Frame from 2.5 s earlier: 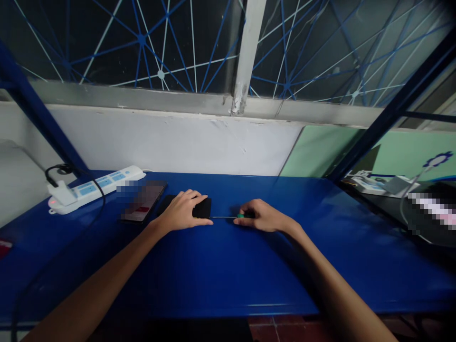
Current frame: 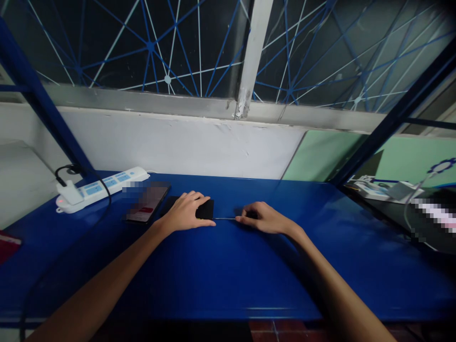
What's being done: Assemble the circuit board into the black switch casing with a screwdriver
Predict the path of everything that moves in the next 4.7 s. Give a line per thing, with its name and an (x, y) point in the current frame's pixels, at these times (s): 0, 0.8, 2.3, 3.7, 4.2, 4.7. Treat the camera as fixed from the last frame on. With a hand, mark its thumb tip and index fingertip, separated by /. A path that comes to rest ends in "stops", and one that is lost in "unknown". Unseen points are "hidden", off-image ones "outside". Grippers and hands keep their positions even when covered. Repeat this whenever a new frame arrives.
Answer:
right hand: (237, 218)/(246, 227) (243, 221)/(248, 228) (238, 219)/(248, 227) (237, 216)/(244, 222) (238, 228)/(246, 219) (239, 222)/(248, 221)

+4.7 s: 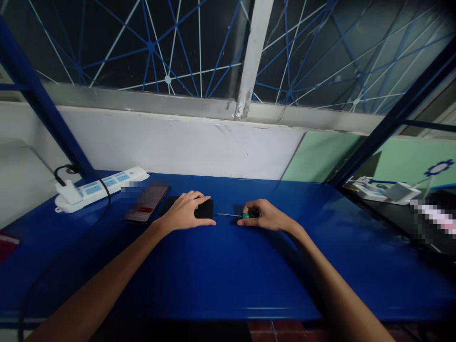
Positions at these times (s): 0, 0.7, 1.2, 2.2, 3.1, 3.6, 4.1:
black switch casing: (192, 209) (189, 211) (190, 210) (192, 233) (195, 230) (194, 219) (194, 214)
green-handled screwdriver: (242, 216) (240, 211) (242, 210) (243, 208) (245, 207) (244, 209) (242, 214)
left hand: (214, 222)/(212, 197) (209, 202)/(211, 203) (201, 213)/(201, 196) (210, 207)/(190, 204) (207, 204)/(200, 213) (213, 218)/(207, 210) (210, 235)/(213, 211)
right hand: (238, 222)/(247, 221) (237, 217)/(247, 217) (237, 216)/(248, 217) (239, 213)/(249, 215) (241, 211)/(251, 214) (240, 214)/(250, 217) (239, 216)/(251, 223)

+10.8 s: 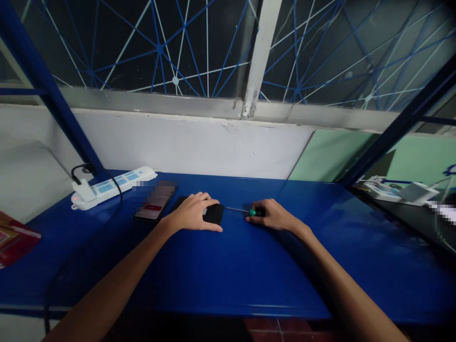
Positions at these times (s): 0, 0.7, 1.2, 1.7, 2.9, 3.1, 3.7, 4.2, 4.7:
green-handled screwdriver: (249, 212) (249, 212) (249, 212) (249, 211) (249, 210) (249, 211) (249, 208) (249, 207) (250, 221)
left hand: (221, 231)/(221, 205) (221, 231)/(221, 204) (221, 231)/(221, 204) (221, 231)/(221, 205) (220, 230)/(220, 204) (220, 230)/(221, 204) (227, 225)/(226, 203) (231, 232)/(230, 207) (222, 239)/(227, 205)
right hand: (247, 219)/(256, 219) (249, 210)/(259, 221) (248, 221)/(254, 212) (248, 218)/(255, 214) (247, 211)/(258, 219) (247, 218)/(257, 213) (248, 208)/(259, 212) (247, 207)/(258, 211) (248, 219)/(257, 226)

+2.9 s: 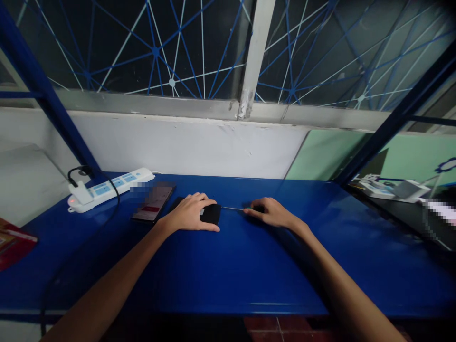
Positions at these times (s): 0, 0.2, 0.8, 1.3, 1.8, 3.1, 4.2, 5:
green-handled screwdriver: (247, 210) (246, 210) (247, 208) (247, 207) (247, 220) stops
left hand: (218, 230)/(218, 204) (218, 230)/(218, 204) (224, 225)/(223, 203) (229, 231)/(228, 207) (219, 238)/(224, 205) (221, 230)/(221, 203) stops
right hand: (244, 211)/(255, 218) (245, 218)/(254, 212) (245, 207)/(256, 212) (244, 206)/(255, 211) (245, 219)/(254, 225) (243, 219)/(251, 224) (244, 228)/(252, 223) (244, 229)/(252, 222)

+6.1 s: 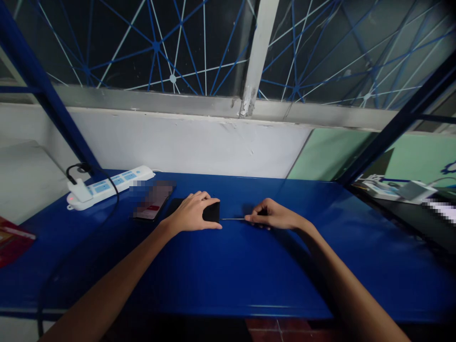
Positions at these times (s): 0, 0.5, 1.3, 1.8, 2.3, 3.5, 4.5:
left hand: (222, 228)/(221, 201) (222, 227)/(221, 201) (222, 228)/(221, 201) (222, 227)/(220, 201) (222, 227)/(221, 201) (223, 224)/(226, 215) (222, 225)/(224, 222)
right hand: (246, 219)/(257, 228) (244, 223)/(253, 225) (245, 220)/(254, 224) (246, 230)/(255, 222) stops

